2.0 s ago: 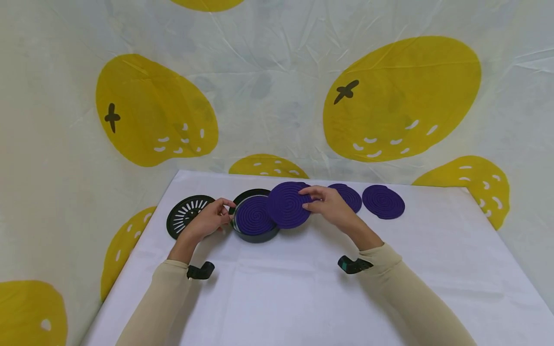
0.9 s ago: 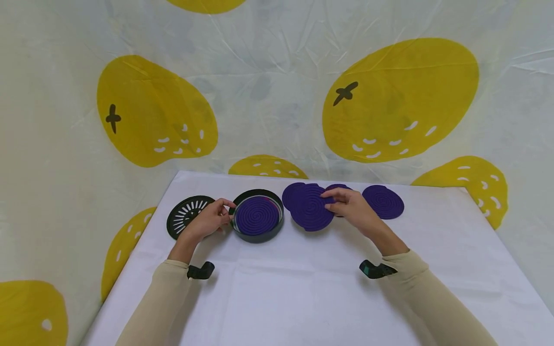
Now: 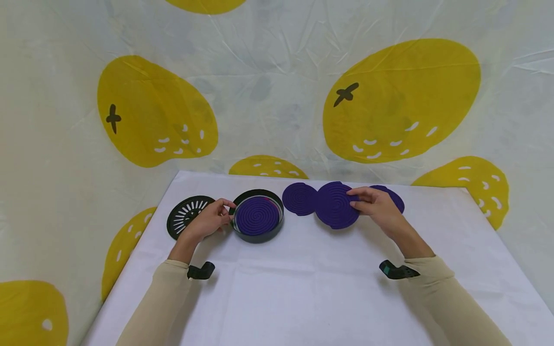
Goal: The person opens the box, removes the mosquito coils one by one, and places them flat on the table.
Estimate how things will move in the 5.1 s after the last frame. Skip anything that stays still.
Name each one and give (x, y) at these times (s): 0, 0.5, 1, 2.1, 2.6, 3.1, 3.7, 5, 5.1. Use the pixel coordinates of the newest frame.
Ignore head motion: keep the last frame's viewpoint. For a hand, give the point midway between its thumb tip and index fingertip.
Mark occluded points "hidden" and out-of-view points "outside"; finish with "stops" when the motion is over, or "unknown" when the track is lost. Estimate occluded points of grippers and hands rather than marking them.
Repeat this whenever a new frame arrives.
purple mosquito coil: (338, 206) (350, 204) (359, 202) (379, 201) (385, 198) (394, 198) (404, 198) (428, 202) (429, 202)
right hand: (356, 200) (368, 197) (379, 196) (401, 196) (409, 195) (416, 193) (426, 194) (450, 197) (451, 198)

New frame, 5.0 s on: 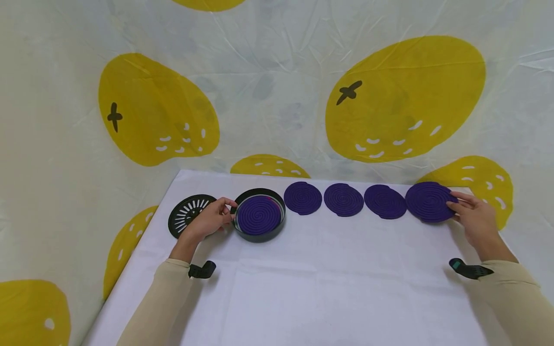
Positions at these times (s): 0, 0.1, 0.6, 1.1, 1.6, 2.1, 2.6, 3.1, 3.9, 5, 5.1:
right hand: (453, 197) (454, 198) (458, 200) (456, 197) (432, 193) (414, 190) (390, 191) (369, 193) (337, 195) (297, 197) (295, 197)

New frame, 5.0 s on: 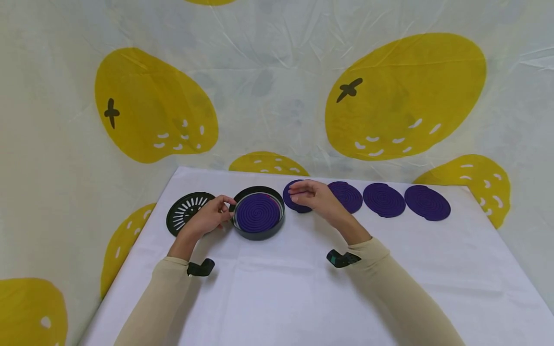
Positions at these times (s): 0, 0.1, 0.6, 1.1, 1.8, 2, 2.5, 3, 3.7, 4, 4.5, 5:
right hand: (297, 195) (294, 195) (283, 199) (274, 200) (265, 201) (262, 202) (260, 204) (263, 202) (268, 203) (269, 204) (270, 205) (275, 198)

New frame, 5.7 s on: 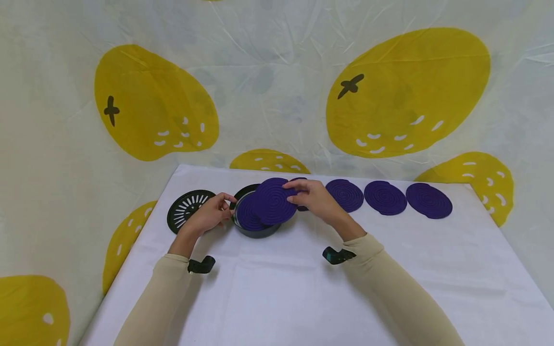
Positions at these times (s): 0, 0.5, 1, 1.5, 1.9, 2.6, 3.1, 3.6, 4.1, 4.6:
purple mosquito coil: (274, 201) (289, 203) (300, 207) (306, 212) (309, 215) (307, 224) (304, 229) stops
right hand: (291, 194) (304, 195) (316, 198) (323, 202) (326, 206) (322, 215) (319, 219) (319, 219) (320, 217) (320, 212)

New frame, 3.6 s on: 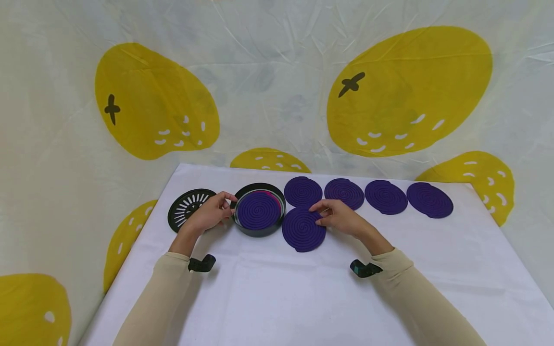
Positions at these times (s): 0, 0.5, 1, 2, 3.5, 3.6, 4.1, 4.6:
right hand: (320, 218) (321, 216) (321, 211) (309, 206) (281, 196) (279, 197) (273, 198) (268, 199)

